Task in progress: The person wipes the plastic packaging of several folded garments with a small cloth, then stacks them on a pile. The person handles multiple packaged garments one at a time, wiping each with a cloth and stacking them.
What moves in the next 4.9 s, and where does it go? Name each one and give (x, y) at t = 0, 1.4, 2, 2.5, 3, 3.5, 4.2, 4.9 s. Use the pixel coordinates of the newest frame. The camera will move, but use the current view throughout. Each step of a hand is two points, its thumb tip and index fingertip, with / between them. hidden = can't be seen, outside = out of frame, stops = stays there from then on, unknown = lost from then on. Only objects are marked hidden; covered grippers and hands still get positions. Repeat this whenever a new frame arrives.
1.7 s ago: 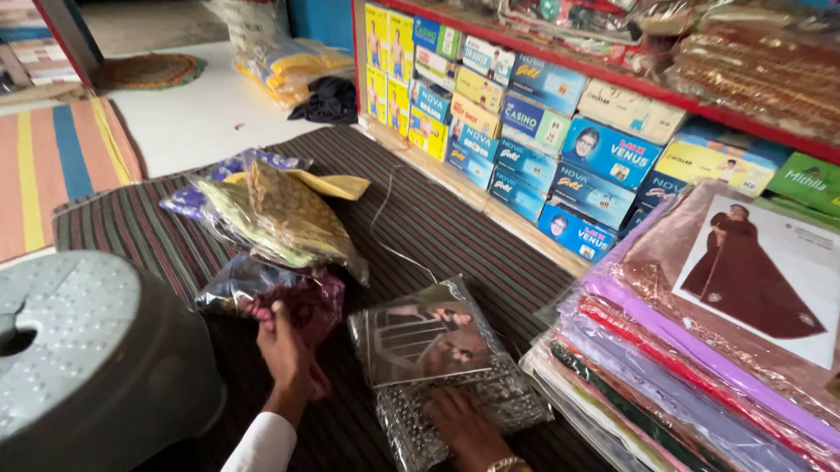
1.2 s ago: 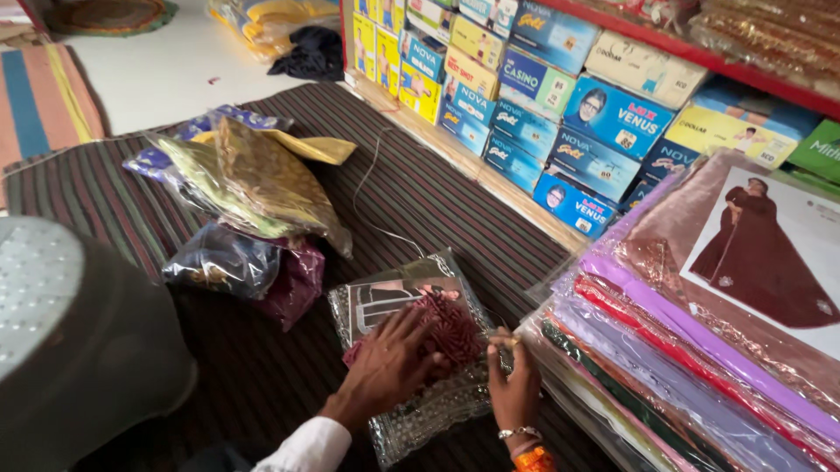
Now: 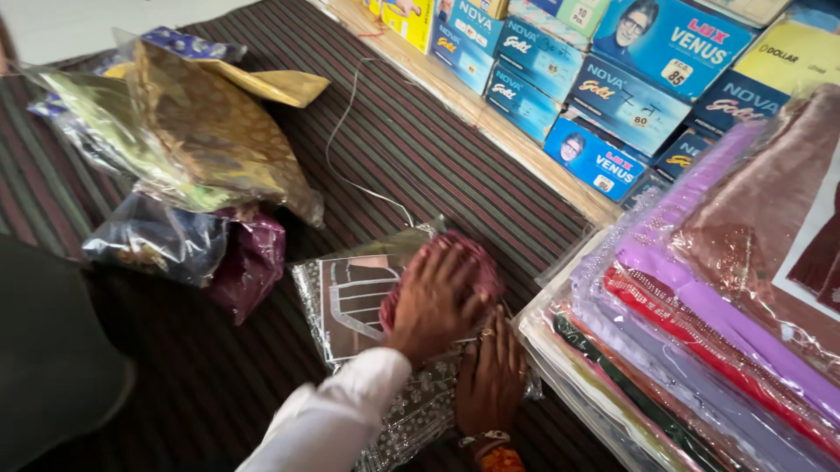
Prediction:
small red patterned cloth: (453, 273) (398, 288) (357, 287) (357, 287) (357, 287) hidden hidden hidden
packaged black patterned saree: (394, 334) (394, 334) (390, 346) (400, 346) (399, 361) (415, 385) (418, 460) outside
left hand: (484, 292)/(473, 254) (335, 233)/(381, 237) (328, 335)/(305, 323) (333, 310)/(341, 308) (339, 311)/(344, 308) (336, 313)/(356, 303) (187, 299)/(221, 268) (257, 303)/(290, 283)
right hand: (472, 345)/(492, 316) (518, 375)/(485, 344) (421, 413)/(448, 355) (407, 417)/(445, 355) (468, 378)/(480, 377) (531, 408)/(497, 381) (554, 462)/(487, 426) outside

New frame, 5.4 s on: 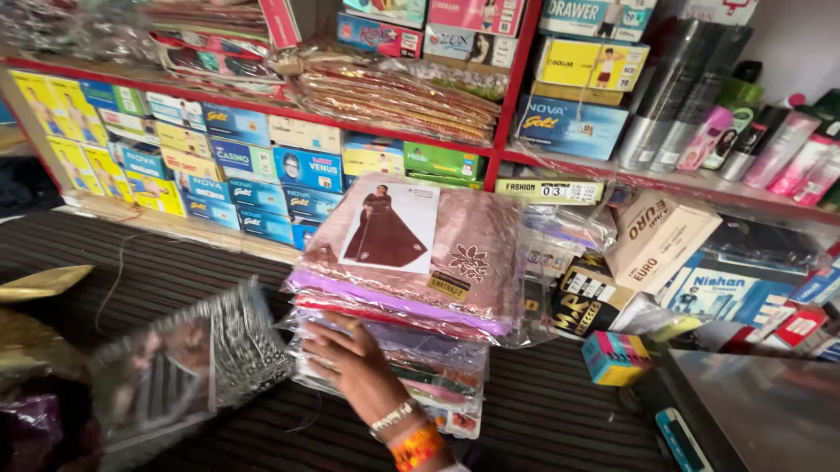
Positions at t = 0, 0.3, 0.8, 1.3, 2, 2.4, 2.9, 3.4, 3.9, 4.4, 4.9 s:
packaged black patterned saree: (184, 371) (201, 362) (201, 362) (201, 362) (201, 362) (201, 362) (201, 362) (201, 362) (201, 362) (187, 369) (187, 364)
packaged dusty pink saree: (413, 243) (413, 243) (413, 243) (417, 235) (412, 230) (415, 239) (413, 239) (407, 236) (408, 284) stops
left hand: (79, 406)/(64, 392) (260, 354)/(237, 324) (479, 328)/(489, 269) (475, 307)/(484, 258) (450, 267)/(447, 244) (474, 303)/(471, 254) (474, 301)/(472, 256) (487, 339)/(491, 284) (479, 343)/(477, 292) (202, 391)/(188, 397) (189, 377)/(206, 376)
right hand: (327, 343)/(324, 315) (471, 353)/(485, 342) (571, 304)/(536, 298) (509, 268)/(504, 260) (514, 278)/(508, 255) (483, 289)/(498, 252) (517, 253)/(503, 253) (482, 256)/(507, 225) (415, 256)/(412, 230) (409, 272)/(407, 230) (408, 276)/(405, 235)

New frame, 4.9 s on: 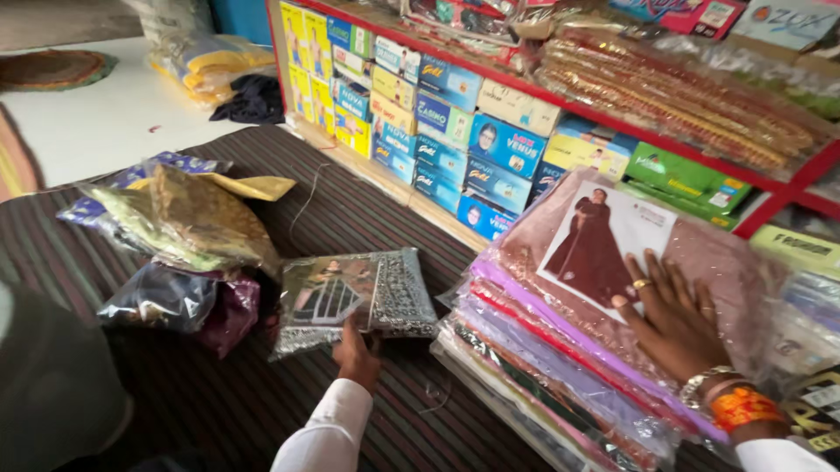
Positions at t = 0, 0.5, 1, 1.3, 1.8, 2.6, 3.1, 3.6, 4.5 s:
packaged black patterned saree: (354, 299) (330, 227) (582, 173) (685, 259) (671, 251) (655, 250) (657, 248) (681, 253) (644, 265)
left hand: (351, 309)/(360, 311) (326, 223)/(314, 221) (522, 178)/(503, 207) (615, 265)/(601, 278) (608, 261)/(608, 260) (482, 233)/(465, 232) (511, 236)/(498, 234) (639, 160)/(609, 129) (636, 217)/(626, 189)
right hand: (619, 306)/(631, 255) (616, 303)/(631, 252) (616, 314)/(629, 272) (647, 341)/(663, 295) (666, 329)/(700, 303) (703, 267)/(757, 229) (686, 273)/(736, 246) (727, 215)/(775, 192) (708, 260)/(698, 232)

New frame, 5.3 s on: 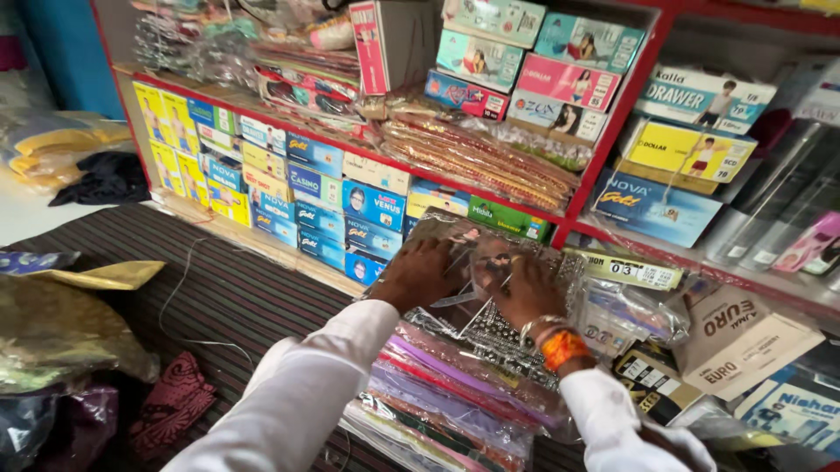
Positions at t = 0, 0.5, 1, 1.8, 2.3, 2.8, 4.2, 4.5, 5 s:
small red patterned cloth: (172, 405) (172, 405) (172, 405) (172, 405) (172, 405) (172, 376) (16, 435) (13, 434) (40, 419)
packaged light green garment: outside outside outside outside outside outside outside (115, 306) (222, 340)
packaged golden brown garment: (59, 330) (59, 330) (59, 330) (59, 330) (59, 330) (59, 330) (59, 307) (221, 303) (278, 395)
left hand: (466, 271)/(455, 243) (381, 293)/(370, 257) (302, 320)/(303, 288) (174, 409)/(166, 397) (188, 440)/(173, 410) (170, 400)/(166, 395) outside outside (1, 429)/(20, 411)
right hand: (487, 279)/(518, 259) (389, 299)/(405, 316) (309, 324)/(345, 352) (241, 449)/(249, 411) outside/(258, 419) outside/(269, 428) (105, 353)/(107, 332) (188, 303)/(200, 302) (280, 354)/(291, 346)

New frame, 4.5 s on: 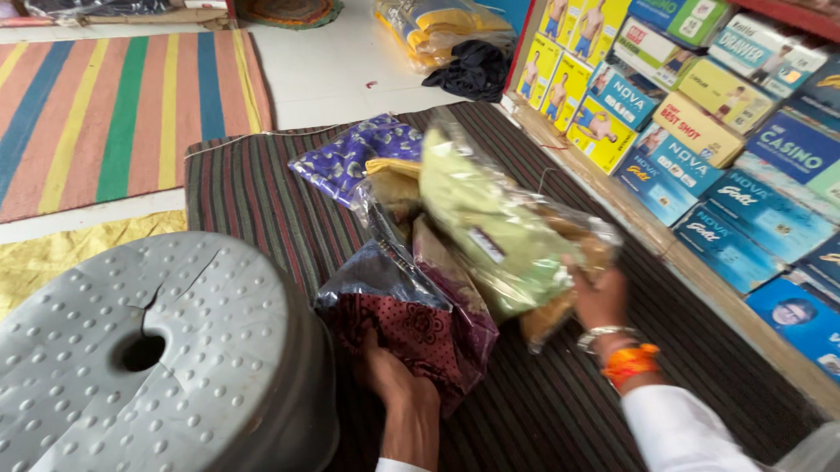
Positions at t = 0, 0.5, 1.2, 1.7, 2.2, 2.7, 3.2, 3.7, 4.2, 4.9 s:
small red patterned cloth: (400, 336) (426, 336) (437, 333) (476, 315) (602, 432) (588, 387) (628, 407) (637, 369) (652, 373) (551, 360)
packaged light green garment: (492, 229) (567, 320) (580, 318) (588, 417) (593, 409) stops
packaged golden brown garment: (571, 269) (583, 410) (569, 274) stops
left hand: (367, 329)/(371, 321) (392, 323)/(401, 306) (403, 319)/(405, 303) (486, 328)/(468, 305) (597, 416)/(579, 387) (585, 404)/(577, 359) (650, 458)/(633, 397) (646, 405)/(643, 361) (668, 423)/(667, 379) (538, 388)/(535, 347)
right hand: (564, 265)/(571, 266) (632, 381)/(643, 376) (567, 379)/(564, 354) outside (647, 443)/(672, 415) (660, 456)/(682, 426) (662, 455)/(685, 429) (662, 454)/(688, 429) (657, 454)/(680, 423) (647, 454)/(668, 425)

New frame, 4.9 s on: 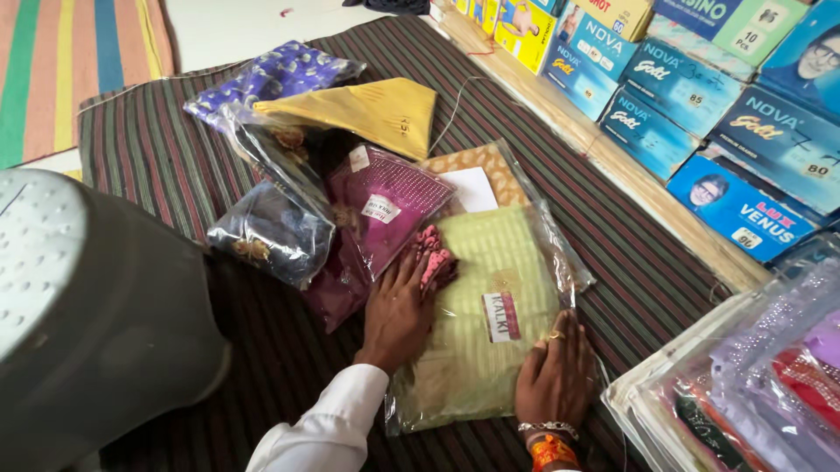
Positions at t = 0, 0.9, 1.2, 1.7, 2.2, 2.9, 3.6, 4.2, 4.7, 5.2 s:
small red patterned cloth: (428, 258) (449, 381) (414, 322) (485, 340) (553, 294) (556, 341) (523, 356) (514, 341) (476, 220) (468, 366)
left hand: (432, 291)/(427, 251) (485, 419)/(461, 365) (435, 352)/(410, 311) (512, 380)/(493, 335) (564, 347)/(572, 297) (541, 401)/(571, 359) (512, 417)/(550, 374) (509, 402)/(540, 351) (485, 246)/(484, 211) (492, 415)/(476, 363)
right hand: (541, 342)/(564, 312) (534, 332)/(565, 307) (535, 332)/(570, 306) (562, 336)/(598, 311) (588, 354)/(618, 323) (582, 359)/(621, 328) (569, 343)/(596, 322) (569, 344)/(589, 321) (561, 342)/(577, 322) (557, 343)/(575, 320)

